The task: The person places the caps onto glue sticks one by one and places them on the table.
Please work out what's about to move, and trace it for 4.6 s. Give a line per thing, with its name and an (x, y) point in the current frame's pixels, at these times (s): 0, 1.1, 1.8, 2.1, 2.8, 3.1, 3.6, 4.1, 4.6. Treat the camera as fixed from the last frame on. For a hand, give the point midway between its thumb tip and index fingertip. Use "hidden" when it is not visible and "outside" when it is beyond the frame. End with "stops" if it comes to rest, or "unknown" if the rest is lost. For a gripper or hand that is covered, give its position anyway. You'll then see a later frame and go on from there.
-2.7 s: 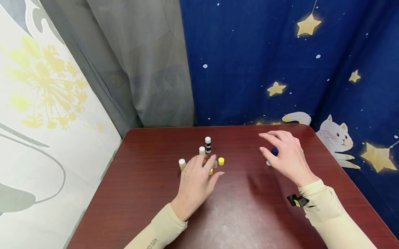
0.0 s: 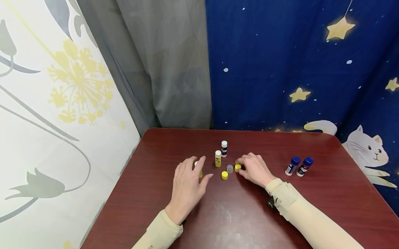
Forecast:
yellow glue stick cap: (238, 167) (242, 162) (255, 154) (263, 155) (268, 159) (268, 162) (265, 166) stops
left hand: (204, 167) (207, 167) (211, 167) (211, 166) (202, 158) (198, 159) (198, 168) stops
right hand: (233, 168) (238, 162) (250, 155) (259, 155) (264, 160) (263, 162) (261, 166) stops

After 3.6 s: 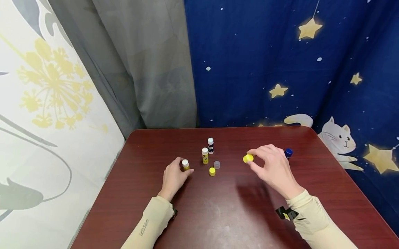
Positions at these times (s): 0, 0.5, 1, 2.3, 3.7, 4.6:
yellow glue stick cap: (248, 158) (248, 160) (247, 160) (250, 160) (229, 162) (222, 166)
yellow glue stick: (186, 167) (185, 166) (185, 165) (195, 161) (210, 167) (210, 169)
left hand: (185, 166) (186, 170) (185, 168) (192, 157) (205, 165) (207, 167)
right hand: (245, 159) (244, 161) (244, 161) (247, 161) (225, 163) (218, 167)

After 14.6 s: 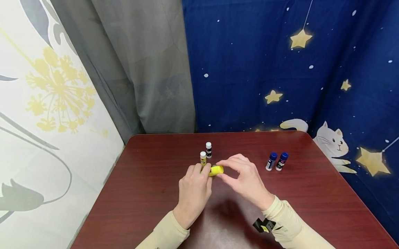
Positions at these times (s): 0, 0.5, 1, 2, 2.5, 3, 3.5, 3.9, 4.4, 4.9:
yellow glue stick cap: (218, 169) (220, 169) (225, 164) (249, 151) (262, 148) (270, 147) (269, 150) (267, 152) (265, 154) (264, 155)
yellow glue stick: (211, 172) (211, 171) (215, 167) (239, 154) (252, 151) (261, 151) (263, 155) (263, 158) (261, 161) (261, 162)
right hand: (213, 171) (216, 170) (221, 166) (245, 152) (258, 148) (266, 147) (265, 150) (264, 152) (261, 154) (260, 156)

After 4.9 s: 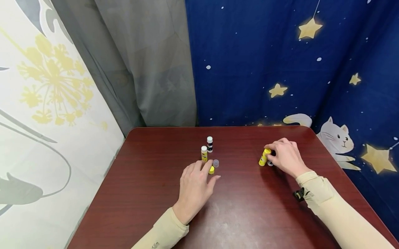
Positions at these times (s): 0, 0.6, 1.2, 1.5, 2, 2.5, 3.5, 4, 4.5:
right hand: (263, 152) (263, 152) (263, 151) (263, 148) (258, 147) (250, 150) (238, 161) (229, 152) (219, 152)

